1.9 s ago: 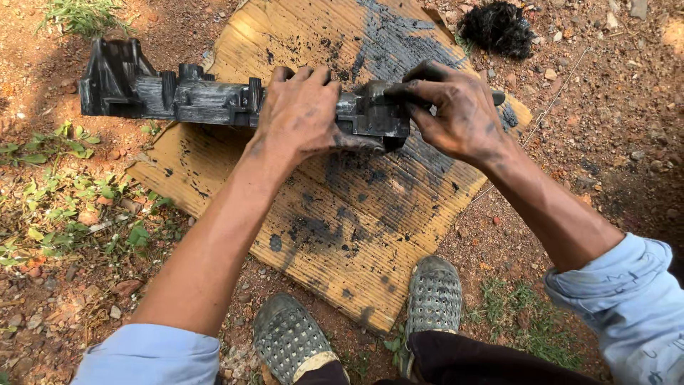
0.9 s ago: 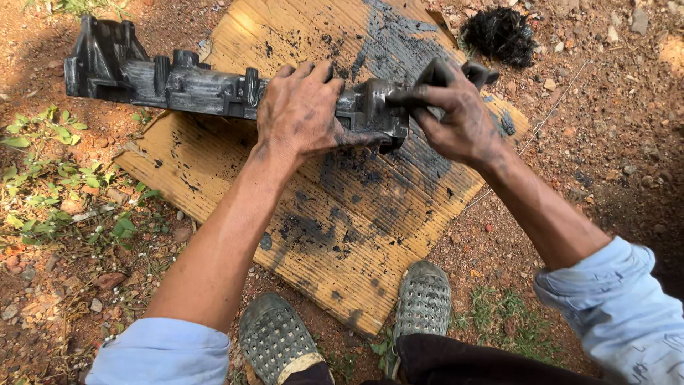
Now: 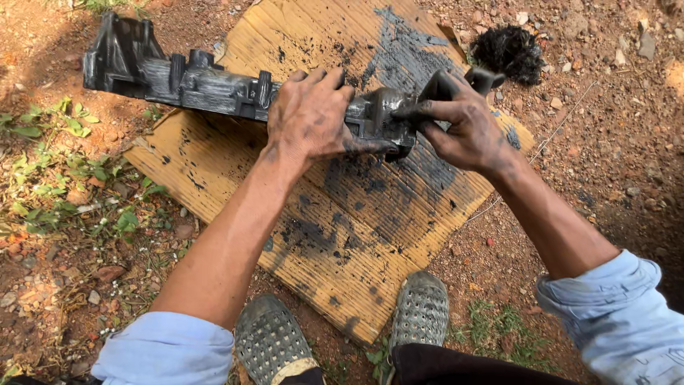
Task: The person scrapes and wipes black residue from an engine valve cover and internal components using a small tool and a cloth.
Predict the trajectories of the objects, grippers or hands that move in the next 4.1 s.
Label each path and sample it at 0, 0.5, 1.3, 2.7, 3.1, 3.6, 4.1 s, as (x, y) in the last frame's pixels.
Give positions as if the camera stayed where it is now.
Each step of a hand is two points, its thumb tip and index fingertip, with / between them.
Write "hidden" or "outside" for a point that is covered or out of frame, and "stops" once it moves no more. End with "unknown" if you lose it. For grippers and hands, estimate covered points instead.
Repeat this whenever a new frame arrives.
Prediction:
thin black scraper knife: (440, 99) (435, 98) (432, 102) (429, 85) (426, 85) (431, 84) (440, 64)
left hand: (335, 124)/(335, 95) (341, 116)/(335, 93) (339, 113)/(335, 97) (338, 113)/(334, 98) (345, 110)/(339, 102) (350, 121)/(334, 107) (345, 124)/(335, 103)
right hand: (414, 127)/(400, 122) (412, 123)/(397, 122) (408, 123)/(397, 120) (419, 123)/(404, 122) (407, 116)/(391, 109) (411, 107)/(395, 98) (402, 94)/(387, 77)

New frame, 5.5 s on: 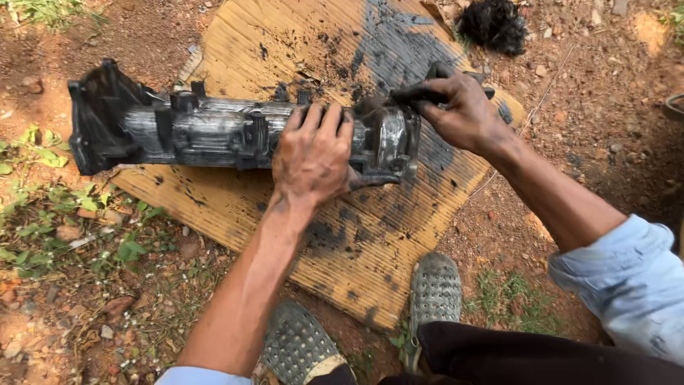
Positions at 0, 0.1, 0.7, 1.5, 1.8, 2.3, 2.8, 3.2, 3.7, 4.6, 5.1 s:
black metal engine valve cover: (244, 134) (253, 141) (246, 133) (248, 129) (248, 124) (246, 126) (246, 122) (242, 127) (241, 124) (236, 118) (236, 119)
thin black scraper knife: (434, 96) (442, 109) (417, 76) (388, 85) (404, 81) (438, 86) (429, 86) (431, 87) (446, 110) (443, 120) (452, 124)
left hand: (344, 131)/(340, 129) (343, 129)/(339, 123) (335, 132)/(335, 122) (340, 127)/(338, 119) (341, 130)/(336, 117) (343, 126)/(333, 114) (339, 121)/(336, 112) (335, 117)/(335, 114) (335, 134)/(335, 113) (335, 133)/(334, 101) (340, 124)/(328, 106)
right hand: (416, 106)/(398, 100) (424, 126)/(407, 117) (399, 125)/(389, 123) (378, 116)/(372, 106) (407, 120)/(391, 111) (416, 138)/(397, 125) (417, 129)/(400, 120) (414, 126)/(405, 123) (419, 128)/(408, 119) (428, 122)/(406, 113) (424, 130)/(404, 124)

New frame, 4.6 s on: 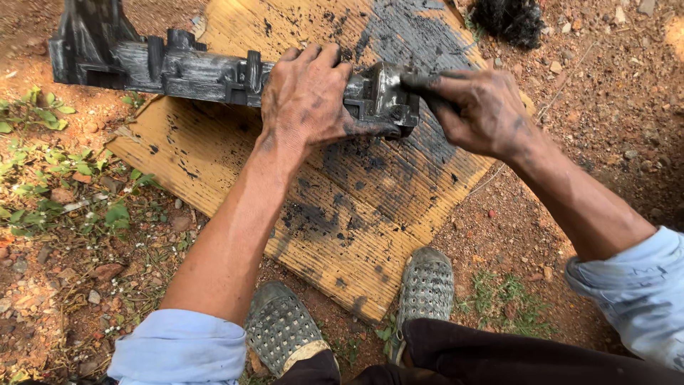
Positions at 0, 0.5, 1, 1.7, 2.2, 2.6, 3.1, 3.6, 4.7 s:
thin black scraper knife: (449, 94) (457, 100) (456, 91) (455, 94) (445, 95) (444, 77) (435, 79) (436, 72) (470, 107)
left hand: (337, 106)/(338, 71) (343, 98)/(333, 77) (349, 91)/(340, 69) (343, 119)/(336, 85) (331, 89)/(336, 79) (339, 95)/(338, 87) (335, 83)/(338, 79) (333, 98)/(337, 81) (341, 117)/(341, 65)
right hand: (433, 96)/(411, 85) (428, 105)/(408, 98) (430, 95)/(410, 89) (429, 96)/(405, 83) (425, 104)/(413, 89) (423, 82)/(418, 73) (417, 82)/(413, 78) (417, 82)/(410, 73) (438, 116)/(455, 119)

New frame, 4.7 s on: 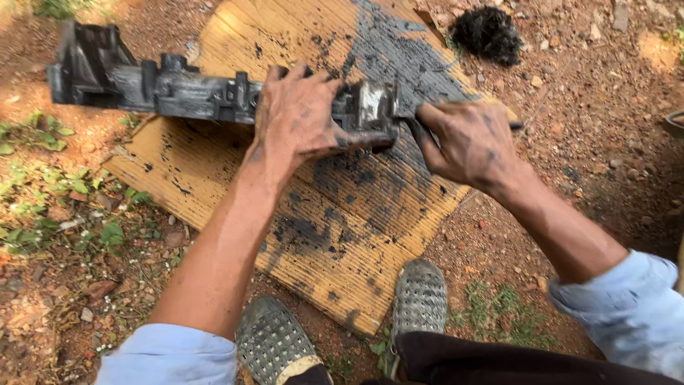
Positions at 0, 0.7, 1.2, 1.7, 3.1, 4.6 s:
thin black scraper knife: (454, 121) (460, 81) (442, 88) (444, 97) (398, 62) (412, 69)
left hand: (332, 131)/(331, 82) (328, 107)/(339, 89) (323, 105)/(333, 86) (330, 137)/(332, 86) (328, 145)/(334, 92) (335, 140)/(331, 93)
right hand: (424, 129)/(440, 132) (415, 103)/(434, 102) (413, 102)/(432, 102) (408, 115)/(425, 118) (398, 93)/(381, 86) (411, 92)/(413, 74)

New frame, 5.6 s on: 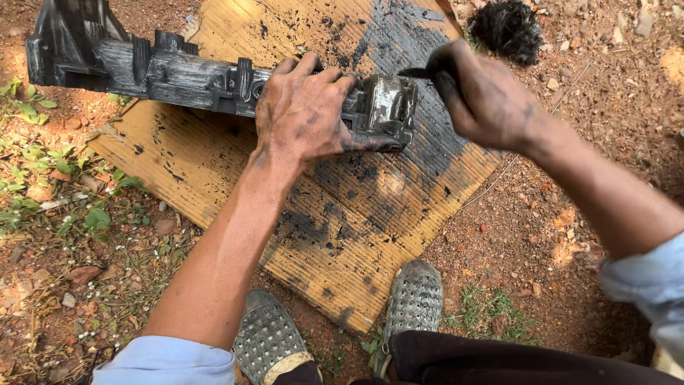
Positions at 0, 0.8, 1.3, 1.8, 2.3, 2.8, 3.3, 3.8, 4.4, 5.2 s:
black metal engine valve cover: (224, 86) (225, 81) (224, 83) (223, 85) (222, 82) (218, 84) (217, 81) (218, 82) (216, 81) (212, 74)
thin black scraper knife: (440, 76) (445, 107) (435, 109) (438, 118) (450, 116) (446, 117) (446, 118) (445, 114) (455, 114) (420, 162)
left hand: (328, 128)/(343, 82) (328, 121)/(343, 76) (331, 121)/(345, 74) (327, 121)/(343, 72) (333, 125)/(343, 73) (331, 127)/(344, 72) (328, 128)/(342, 72) (328, 126)/(344, 71) (326, 111)/(341, 75) (321, 93)/(338, 62)
right hand: (438, 76)/(434, 66) (444, 117)/(431, 98) (447, 121)/(423, 103) (436, 123)/(433, 122) (445, 118)/(430, 115) (437, 119)/(442, 120) (433, 121)/(443, 131) (433, 115)/(445, 128) (440, 116)/(466, 134) (427, 165)/(419, 159)

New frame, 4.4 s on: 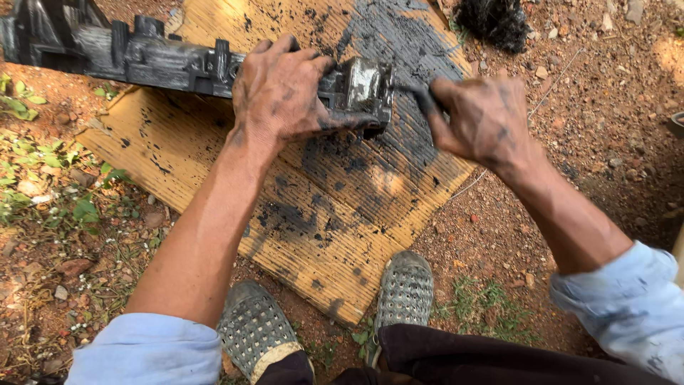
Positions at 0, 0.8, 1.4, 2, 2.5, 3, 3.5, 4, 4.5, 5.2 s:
black metal engine valve cover: (200, 67) (196, 60) (199, 64) (192, 65) (205, 64) (195, 62) (210, 68) (212, 64) (215, 64) (209, 64)
thin black scraper knife: (440, 96) (405, 144) (382, 158) (384, 159) (358, 158) (334, 158) (358, 160) (343, 143) (323, 138) (332, 140)
left hand: (313, 97)/(327, 60) (308, 79)/(324, 46) (309, 91)/(320, 54) (306, 100)/(317, 51) (322, 104)/(320, 56) (314, 105)/(315, 60) (286, 85)/(312, 58) (291, 91)/(313, 47) (294, 90)/(315, 53) (294, 107)/(311, 52)
right hand: (426, 98)/(452, 116) (413, 147)/(405, 142) (376, 142)/(380, 147) (384, 137)/(375, 143) (356, 138)/(348, 146) (328, 130)/(322, 145) (361, 132)/(342, 130) (341, 126)/(329, 131) (319, 117)/(312, 138) (330, 123)/(317, 134)

